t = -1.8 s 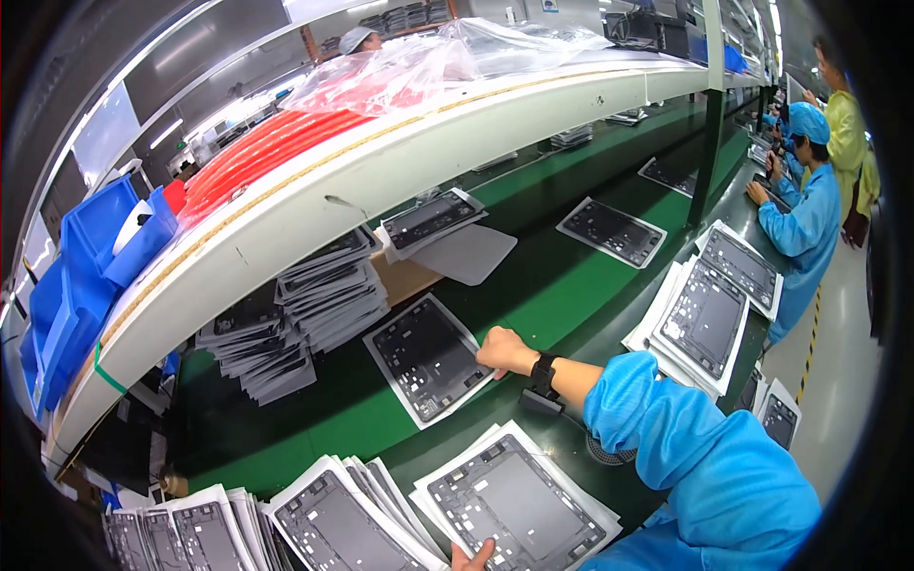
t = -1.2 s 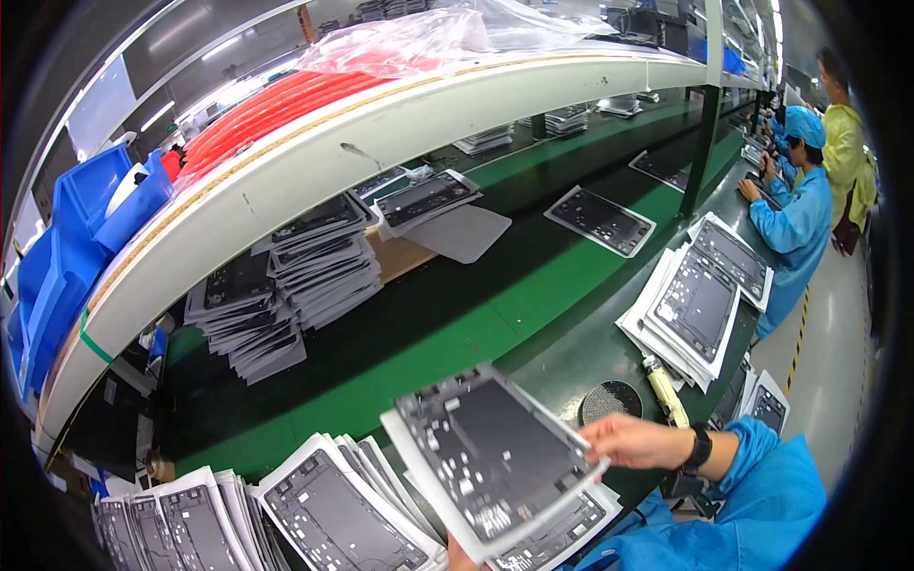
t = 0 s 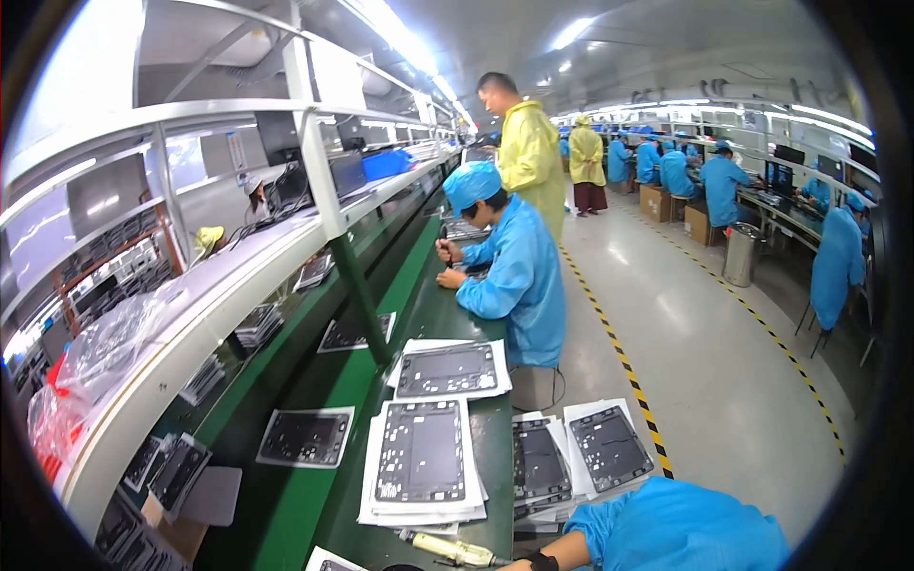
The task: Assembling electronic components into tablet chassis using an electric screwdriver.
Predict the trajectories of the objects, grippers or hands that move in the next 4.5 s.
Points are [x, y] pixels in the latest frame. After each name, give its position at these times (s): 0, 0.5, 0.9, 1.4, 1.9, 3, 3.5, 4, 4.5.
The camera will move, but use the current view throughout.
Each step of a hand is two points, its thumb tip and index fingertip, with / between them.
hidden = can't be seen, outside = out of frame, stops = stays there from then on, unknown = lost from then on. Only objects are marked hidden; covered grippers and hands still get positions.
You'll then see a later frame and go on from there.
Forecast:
tablet chassis on white foam sheet: [337, 564] [377, 522] [420, 362] [454, 361] [446, 365] stops
small stack of tablet chassis on foam sheets: outside [376, 538] [418, 379] [453, 376] [446, 377] hidden hidden hidden hidden
tablet chassis on white foam sheet: [306, 437] [306, 437] [306, 437] [306, 437] [306, 437] [292, 471] [307, 563] outside outside
right hand: outside [443, 552]/[435, 543] [469, 361]/[458, 365] [487, 353]/[479, 355] [470, 352]/[476, 341] [332, 446]/[337, 443] [357, 536]/[361, 541] [473, 531]/[463, 527] [455, 539]/[442, 554]

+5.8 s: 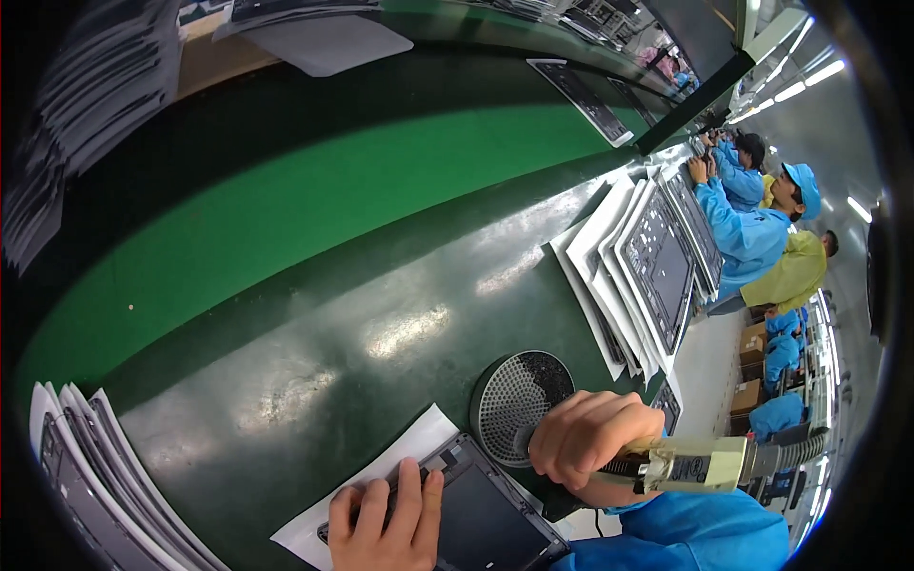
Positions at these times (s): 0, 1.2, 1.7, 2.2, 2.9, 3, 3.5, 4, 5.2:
tablet chassis on white foam sheet: [443, 517] [424, 519] [433, 519] [445, 514] [438, 515] [434, 517] [427, 521] [427, 529] [445, 531]
pale yellow electric screwdriver: [664, 464] [612, 524] [596, 516] [672, 463] [651, 467] [648, 472] [586, 551] [557, 542] [588, 498]
left hand: [426, 500]/[430, 482] [437, 515]/[437, 476] [430, 504]/[434, 480] [409, 523]/[418, 493] [411, 529]/[420, 494] [413, 519]/[417, 494] [422, 524]/[420, 493] [417, 525]/[416, 488] outside/[301, 565]
right hand: [583, 472]/[589, 456] [537, 534]/[514, 504] [480, 518]/[498, 501] [575, 483]/[605, 450] [580, 477]/[585, 451] [563, 481]/[582, 456] [456, 539]/[480, 527] [435, 533]/[456, 518] [601, 503]/[547, 502]

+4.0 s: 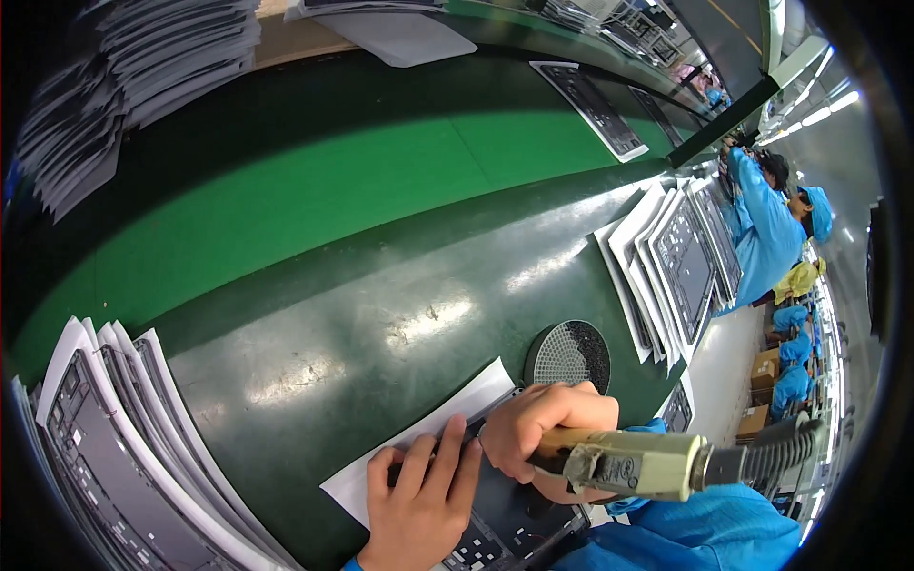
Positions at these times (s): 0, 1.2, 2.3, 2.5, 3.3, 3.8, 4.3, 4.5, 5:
tablet chassis on white foam sheet: [471, 488] [485, 493] [126, 497] [128, 486] [139, 467] [143, 496] [148, 500] [149, 500] [153, 522]
pale yellow electric screwdriver: [617, 464] [613, 469] [697, 363] [660, 378] [649, 366] stops
tall stack of tablet chassis on foam sheets: [143, 457] [143, 457] [143, 457] [143, 457] [161, 455] [164, 478] [167, 486] [169, 486] [173, 506]
left hand: [466, 479]/[471, 441] [391, 548]/[345, 521] [89, 503]/[99, 491] [91, 503]/[93, 497] [58, 429]/[73, 403] [82, 455]/[91, 413] outside/[155, 545] outside/[162, 555] outside/[138, 531]
right hand: [506, 466]/[525, 450] [629, 472]/[577, 473] [665, 384]/[691, 350] [655, 374]/[652, 367] [291, 548]/[259, 469] [193, 473]/[197, 399] [150, 304]/[156, 267] [121, 298]/[130, 313] [210, 378]/[190, 343]

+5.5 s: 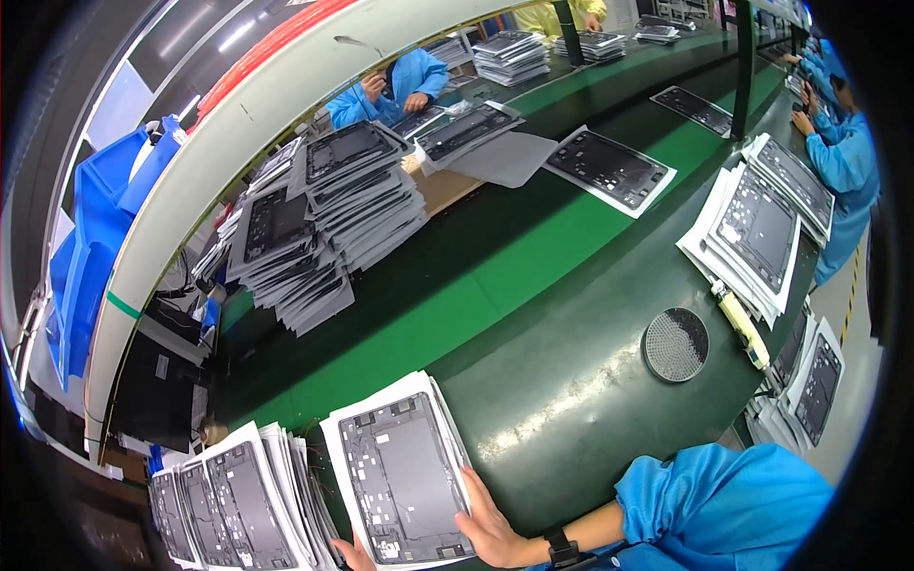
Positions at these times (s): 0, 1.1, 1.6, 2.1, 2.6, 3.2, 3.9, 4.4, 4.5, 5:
tablet chassis on white foam sheet: [403, 478] [401, 453] stops
tablet chassis on white foam sheet: [610, 170] [598, 181] [586, 189] [578, 196] [572, 208] [498, 425] [591, 463] [595, 462] [597, 460] [615, 453]
pale yellow electric screwdriver: [741, 325] [741, 325] [741, 325] [741, 325] [741, 325] [741, 325] [741, 325] [740, 324] [745, 325] [746, 374]
tall stack of tablet chassis on foam sheets: [408, 480] [412, 453] stops
left hand: [334, 523]/[350, 498] [509, 495]/[532, 489] [612, 393]/[622, 390] [602, 364]/[611, 356] [597, 369]/[609, 361] [499, 509]/[490, 497] [576, 547]/[571, 529] [584, 460]/[586, 443] [587, 423]/[594, 406] [588, 424]/[596, 406]
right hand: [452, 506]/[463, 478] [606, 217]/[607, 209] [592, 226]/[591, 224] [629, 221]/[619, 216] [612, 236]/[614, 230] [661, 444]/[652, 421] [731, 356]/[726, 329] [751, 324]/[727, 332] [748, 329]/[729, 337] [754, 369]/[751, 366]

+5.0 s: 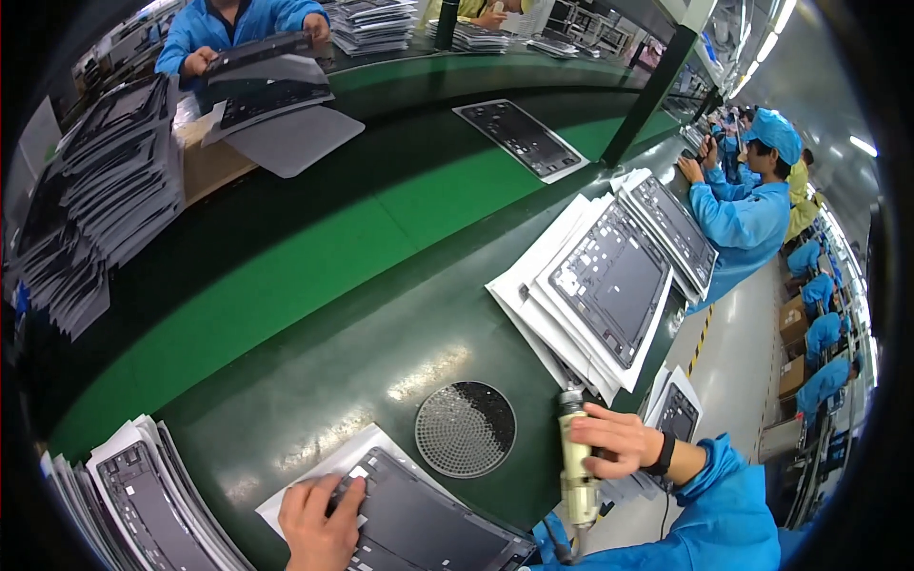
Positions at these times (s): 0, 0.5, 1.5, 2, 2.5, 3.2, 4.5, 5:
tablet chassis on white foam sheet: [407, 517] [395, 516] [371, 509] [361, 513] [344, 515] [352, 516] [371, 517] [342, 527]
pale yellow electric screwdriver: [578, 460] [611, 396] [459, 485] [401, 544] [336, 511] [338, 513] [444, 476] [304, 539]
left hand: [355, 505]/[361, 487] [402, 520]/[381, 484] [403, 519]/[388, 489] [407, 521]/[392, 487] [406, 518]/[388, 484] [407, 516]/[389, 482] [389, 516]/[379, 493] [394, 519]/[380, 494]
right hand: [589, 449]/[586, 449] [694, 412]/[600, 340] [574, 531]/[458, 466] [448, 543]/[445, 528] [403, 529]/[386, 490] [399, 537]/[385, 496] [560, 528]/[456, 425] [399, 570]/[358, 510]

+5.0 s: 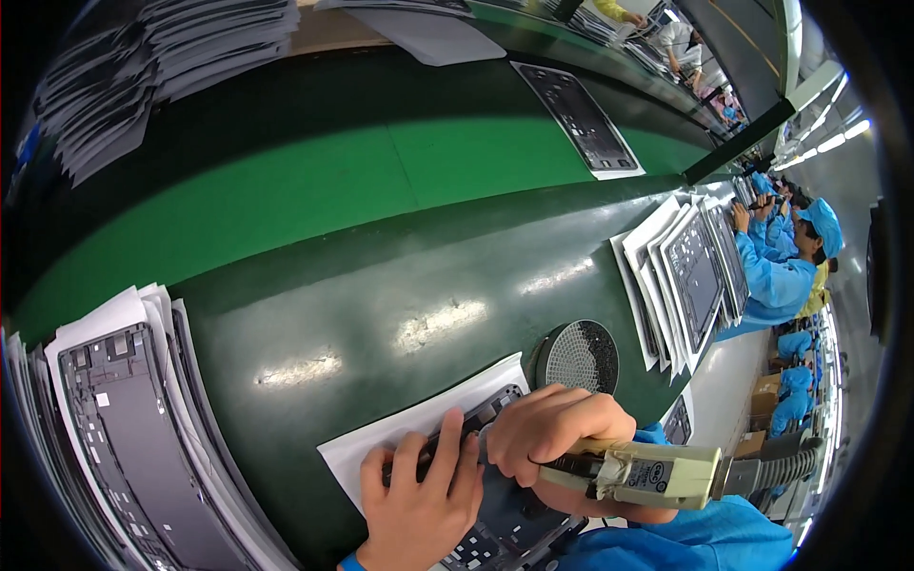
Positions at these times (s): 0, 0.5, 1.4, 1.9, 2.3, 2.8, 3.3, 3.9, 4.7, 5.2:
tablet chassis on white foam sheet: [468, 478] [469, 480] [449, 483] [236, 498] [151, 470] [128, 451] stops
tablet chassis on white foam sheet: [578, 118] [578, 118] [578, 118] [578, 118] [578, 118] [578, 118] [571, 119] [559, 123] [551, 114] [506, 362]
pale yellow electric screwdriver: [633, 473] [607, 481] [633, 474] [684, 431] [697, 380] [693, 281] [653, 294] [653, 293] [647, 292] [666, 279]
left hand: [469, 471]/[466, 438] [473, 470]/[469, 436] outside/[371, 537] outside/[201, 558] [117, 505]/[111, 481] [537, 471]/[523, 447] [528, 190]/[528, 179] [516, 189]/[515, 181] [471, 180]/[471, 177] [371, 554]/[373, 542]
right hand: [599, 516]/[541, 448] [641, 538]/[519, 454] [674, 442]/[587, 501] [722, 418]/[641, 456] [732, 357]/[672, 385] [708, 297]/[658, 267] [641, 306]/[637, 270] [654, 304]/[632, 274] [643, 310]/[632, 273] [693, 289]/[634, 261]

